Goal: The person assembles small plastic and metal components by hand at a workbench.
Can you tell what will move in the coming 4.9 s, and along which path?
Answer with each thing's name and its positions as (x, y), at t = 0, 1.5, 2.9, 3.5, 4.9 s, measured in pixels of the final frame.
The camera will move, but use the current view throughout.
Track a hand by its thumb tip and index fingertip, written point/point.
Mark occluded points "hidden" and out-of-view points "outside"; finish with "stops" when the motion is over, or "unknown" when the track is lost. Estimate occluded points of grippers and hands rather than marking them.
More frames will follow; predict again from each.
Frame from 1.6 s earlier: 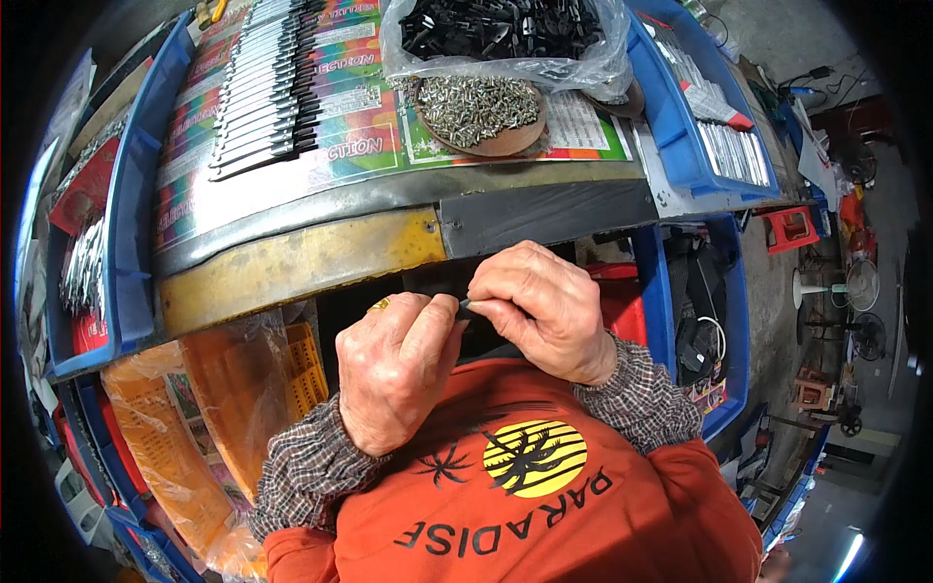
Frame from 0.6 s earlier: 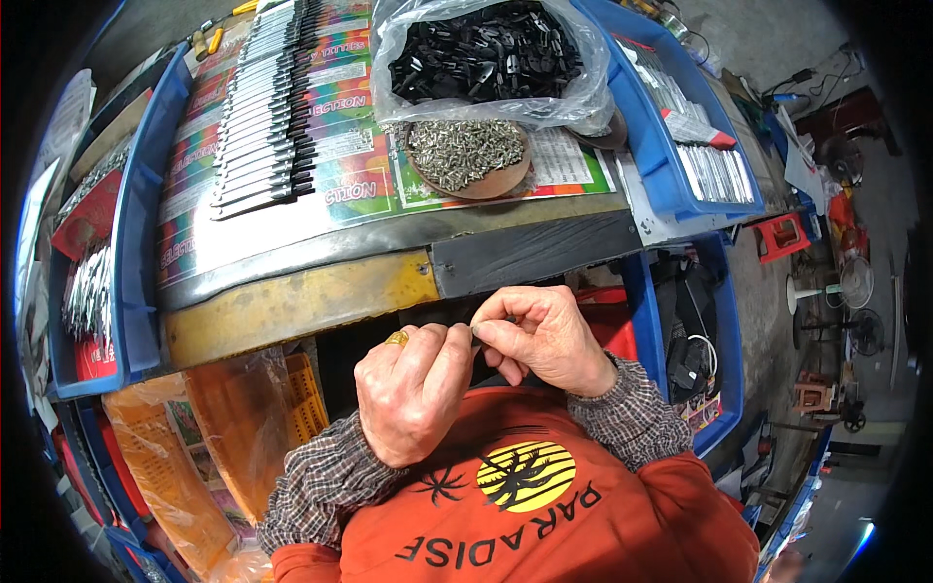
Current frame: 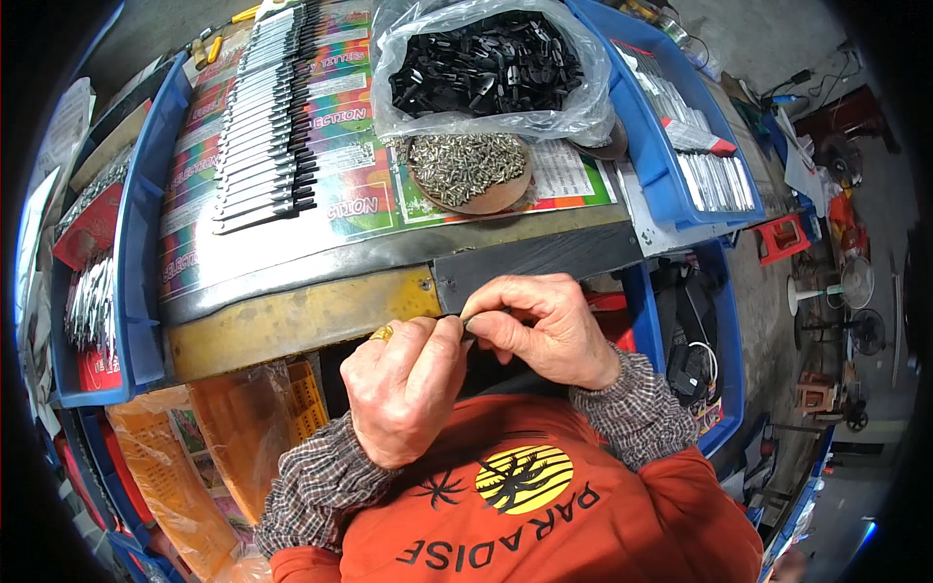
metal strip with black plastic tip: (464, 329) (435, 336) (448, 340) (452, 349) hidden
left hand: (449, 344)/(453, 321) (420, 352)/(418, 338) (434, 357)/(433, 342) (435, 361)/(435, 347) (263, 83)/(273, 67)
right hand: (471, 317)/(474, 316) (492, 219)/(494, 211) (470, 347)/(460, 318) (469, 348)/(450, 330) (477, 303)/(471, 282)

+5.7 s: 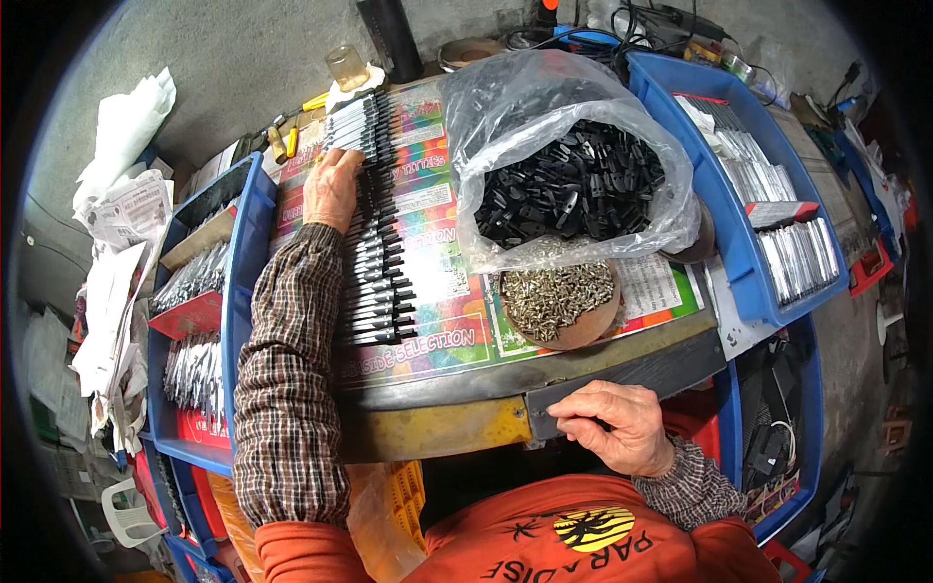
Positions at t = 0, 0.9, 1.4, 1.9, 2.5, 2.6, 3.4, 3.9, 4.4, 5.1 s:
small bunch of silver metal strips: hidden hidden hidden hidden hidden (747, 197) (755, 191) (762, 190) (773, 174) (774, 249)
left hand: (353, 166)/(361, 156) (418, 289)/(420, 285) (477, 354)/(486, 349) (488, 358)/(497, 350) stops
right hand: (563, 425)/(560, 407) (753, 203)/(750, 194) (733, 157)/(731, 149) (725, 162)/(724, 158) (724, 165)/(727, 164) (726, 165)/(730, 165) (751, 165)/(749, 159) (745, 170)/(749, 167) (761, 138)/(765, 141) (762, 221)/(769, 221)

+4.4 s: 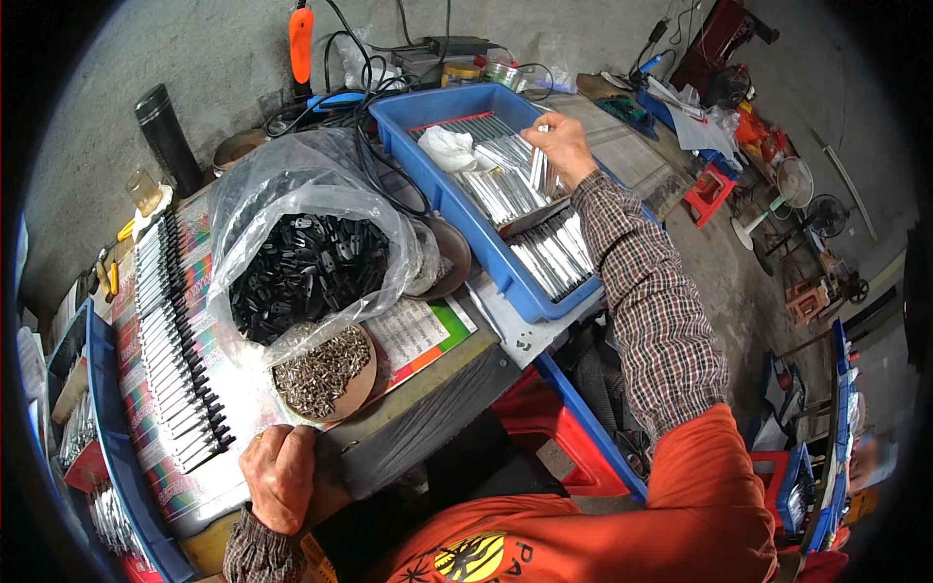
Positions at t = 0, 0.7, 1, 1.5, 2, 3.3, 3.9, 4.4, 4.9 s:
small bunch of silver metal strips: (542, 163) (550, 238) (543, 247) (538, 257) (545, 256) hidden hidden hidden hidden
right hand: (521, 135)/(528, 135) (526, 218)/(537, 213) (517, 226)/(529, 219) (521, 234)/(531, 217) (526, 199)/(538, 196) (424, 166)/(439, 169) (415, 174)/(416, 174) (416, 167)/(429, 166) (441, 179)/(450, 179)

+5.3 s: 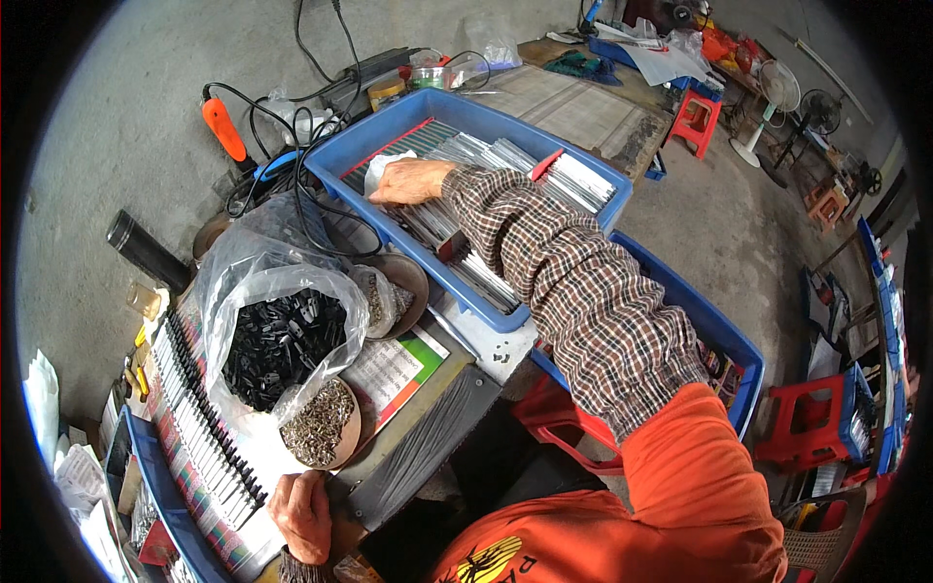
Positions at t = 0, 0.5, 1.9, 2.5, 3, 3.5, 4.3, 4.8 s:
right hand: (373, 210)/(384, 201) (378, 210)/(373, 209) (375, 215)/(372, 211) (376, 215)/(370, 212) (394, 207)/(394, 201) (372, 206)/(371, 207) (383, 226)/(375, 224) (387, 224)/(382, 221)

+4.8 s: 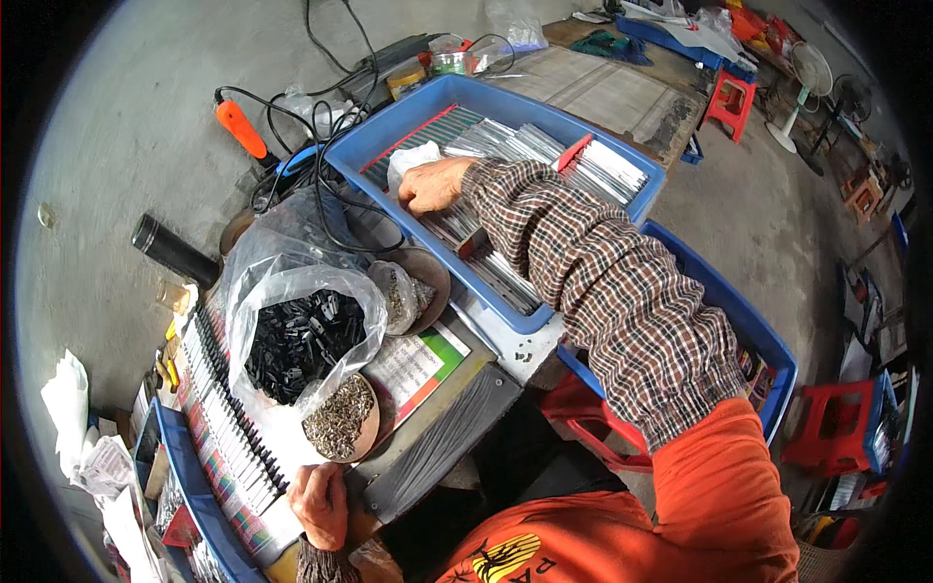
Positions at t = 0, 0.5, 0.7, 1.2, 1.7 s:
right hand: (412, 214)/(408, 210) (414, 208)/(417, 206) (412, 211)/(419, 205) (417, 210)/(428, 204) (420, 210)/(433, 199)

